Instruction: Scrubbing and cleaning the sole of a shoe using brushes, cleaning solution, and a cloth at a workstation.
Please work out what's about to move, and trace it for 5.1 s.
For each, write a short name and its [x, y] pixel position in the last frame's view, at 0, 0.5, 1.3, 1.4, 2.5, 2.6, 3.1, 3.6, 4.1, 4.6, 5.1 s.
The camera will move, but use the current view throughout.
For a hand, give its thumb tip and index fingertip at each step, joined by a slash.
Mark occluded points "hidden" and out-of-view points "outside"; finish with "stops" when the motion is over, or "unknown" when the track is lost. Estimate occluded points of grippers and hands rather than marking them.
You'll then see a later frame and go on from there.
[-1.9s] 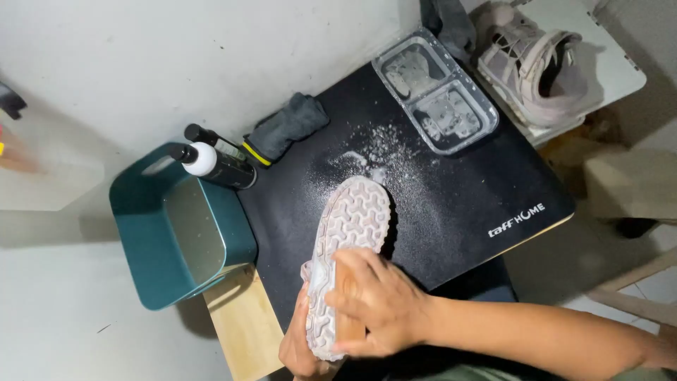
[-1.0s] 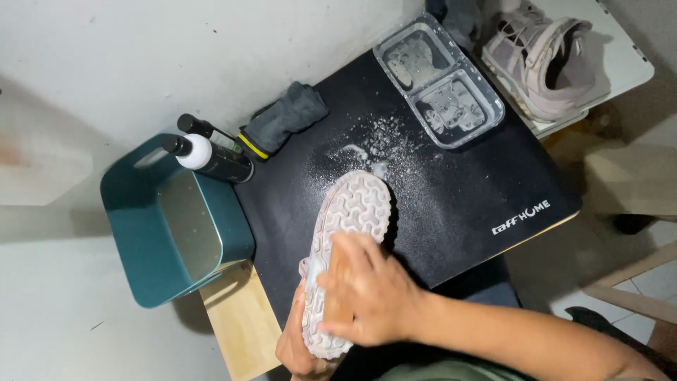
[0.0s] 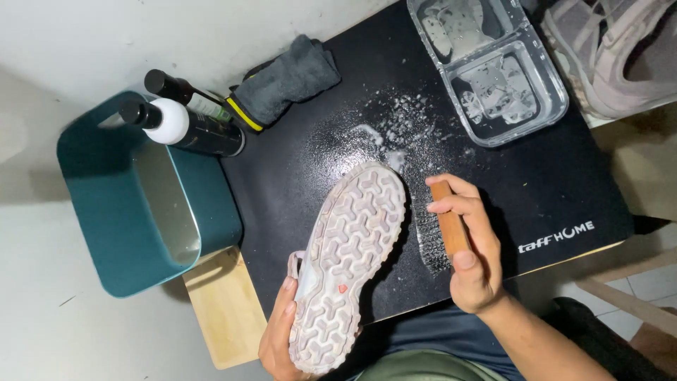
wooden scrub brush with black bristles: [443, 224] [447, 220] [461, 264] [461, 264] [461, 282] [462, 286] [463, 289] [467, 287] [471, 282] [454, 287] [451, 291]
left hand: [357, 320]/[289, 305] [370, 339]/[287, 310] [422, 343]/[411, 330] [439, 342]/[419, 321] [308, 367]/[313, 362] [349, 361]/[353, 360] [445, 331]/[441, 315] [436, 328]/[437, 333] [258, 367]/[267, 369] outside outside
right hand: [465, 251]/[431, 212] [474, 244]/[436, 210] [496, 301]/[447, 236] [498, 301]/[448, 236] [529, 312]/[443, 258] [532, 321]/[444, 261] [536, 336]/[441, 262] [538, 332]/[444, 262] [542, 314]/[448, 260] [519, 318]/[441, 263] [511, 309]/[437, 262]

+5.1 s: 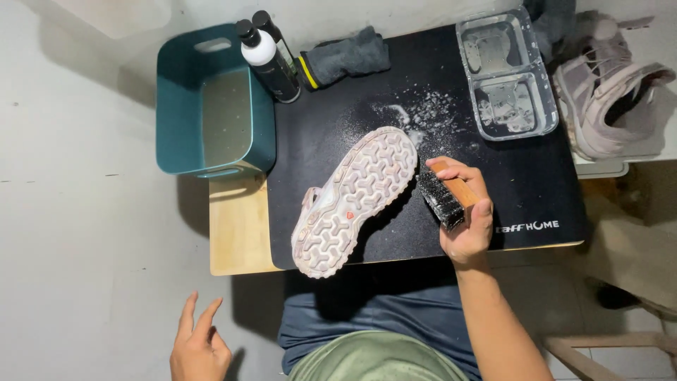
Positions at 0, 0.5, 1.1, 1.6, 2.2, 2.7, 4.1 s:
wooden scrub brush with black bristles: [446, 195] [437, 201] [392, 201] [303, 214] [365, 163] [394, 165] [404, 185]
left hand: [203, 340]/[219, 302] [321, 296]/[250, 244] [341, 265]/[291, 203] [311, 228]/[293, 204] [318, 236]/[292, 204] [334, 235]/[296, 201] [222, 293]/[226, 295]
right hand: [488, 199]/[440, 179] [471, 202]/[432, 182] [386, 213]/[391, 185] [271, 245]/[291, 200] [334, 182]/[357, 150] [384, 175]/[397, 155] [397, 195]/[405, 171]

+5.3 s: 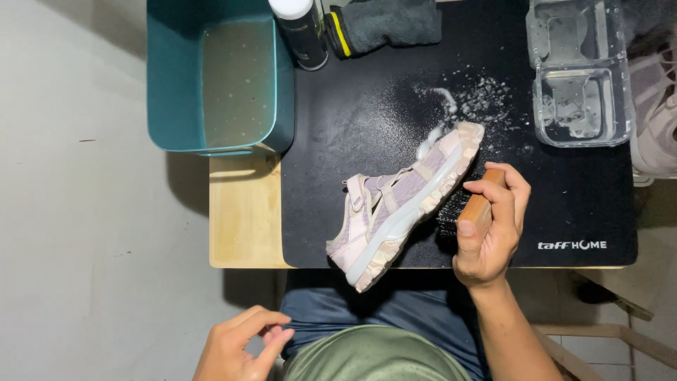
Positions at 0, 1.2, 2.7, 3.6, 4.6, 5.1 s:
pale pink sneaker: [398, 206] [392, 189] [404, 209] [383, 211] [386, 218] [410, 200]
wooden scrub brush with black bristles: [473, 207] [403, 229] [510, 196] [453, 212] [497, 133] [509, 151]
left hand: [290, 330]/[288, 327] [368, 265]/[327, 195] [391, 281]/[353, 234] [368, 276]/[331, 242] [357, 277]/[308, 210] [336, 234]/[355, 188]
right hand: [469, 221]/[468, 189] [359, 265]/[382, 213] [472, 239]/[489, 172] [416, 250]/[426, 194] [493, 121]/[486, 101] [532, 146]/[511, 121]

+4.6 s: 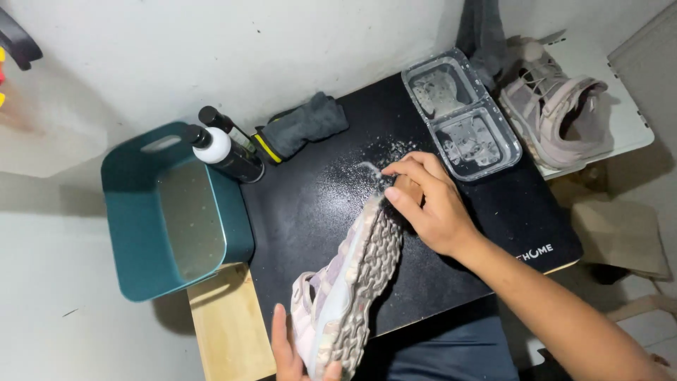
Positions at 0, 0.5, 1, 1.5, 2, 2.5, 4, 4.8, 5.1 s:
pale pink sneaker: [347, 291] [348, 277] [342, 281] [349, 290] [349, 284] [352, 293] [360, 279] stops
wooden scrub brush with black bristles: [402, 198] [411, 214] [432, 203] [405, 187] [366, 268] [389, 241] [486, 141] [502, 137] [504, 136]
left hand: [336, 357]/[278, 305] [286, 336]/[306, 278] [311, 315]/[304, 283] [335, 328]/[315, 298] [337, 330]/[317, 300] [341, 331]/[322, 300] [331, 327]/[320, 296] stops
right hand: [392, 192]/[386, 174] [422, 208]/[406, 187] [449, 197]/[429, 174] [365, 202]/[389, 175] [329, 301]/[350, 256] [357, 268]/[372, 226] [464, 147]/[476, 119] [512, 115]/[494, 112] [518, 114]/[495, 115]

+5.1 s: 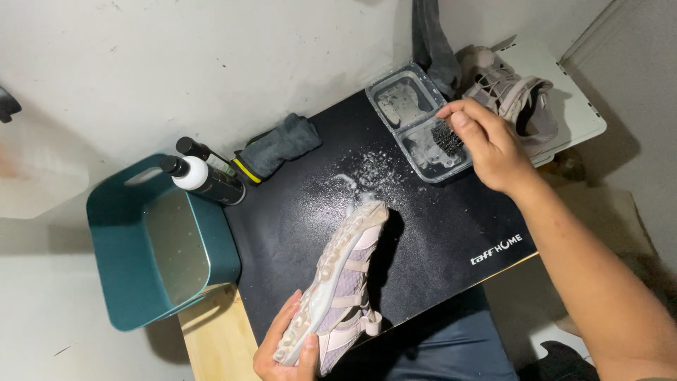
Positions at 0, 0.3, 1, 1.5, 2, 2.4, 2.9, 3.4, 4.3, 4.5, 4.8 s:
wooden scrub brush with black bristles: [450, 138] [448, 137] [452, 144] [450, 160] [440, 169] [329, 269] [365, 219] [308, 298] [358, 216] [326, 272] [394, 218]
left hand: [312, 335]/[301, 305] [312, 334]/[301, 304] [314, 334]/[302, 305] [331, 352]/[305, 324] [328, 316]/[301, 286] [320, 321]/[304, 284] [322, 321]/[305, 288] [304, 333]/[311, 297] [336, 323]/[304, 284] [332, 328]/[315, 310] [332, 324]/[305, 286]
right hand: [457, 117]/[440, 119] [457, 116]/[437, 118] [439, 140]/[443, 129] [435, 163]/[439, 145] [429, 165]/[431, 151] [296, 304]/[315, 253] [330, 233]/[355, 208] [280, 338]/[297, 288] [323, 231]/[350, 202] [294, 310]/[310, 259] [388, 217]/[393, 197]

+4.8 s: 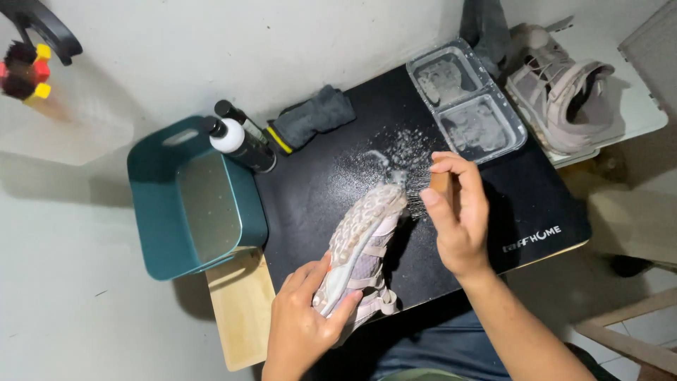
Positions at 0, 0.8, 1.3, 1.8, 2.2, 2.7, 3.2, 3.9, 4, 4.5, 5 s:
wooden scrub brush with black bristles: [435, 193] [372, 225] [389, 213] [363, 245] [388, 207] [371, 226] [376, 229] [397, 213] [407, 199] [360, 265] [418, 190]
left hand: [357, 295]/[332, 256] [360, 295]/[333, 255] [365, 294]/[334, 257] [355, 298]/[335, 259] [361, 296]/[333, 258] [362, 297]/[333, 259] [364, 298]/[333, 261] [370, 296]/[336, 262] [371, 296]/[336, 262] [361, 300]/[337, 258] [374, 294]/[337, 262]
right hand: [429, 191]/[434, 171] [340, 252]/[362, 209] [354, 234]/[377, 202] [328, 274]/[374, 205] [351, 220]/[373, 193] [337, 248]/[358, 210] [347, 249]/[359, 216] [368, 228]/[385, 198] [372, 216]/[396, 186] [332, 293]/[345, 257] [384, 198]/[403, 183]

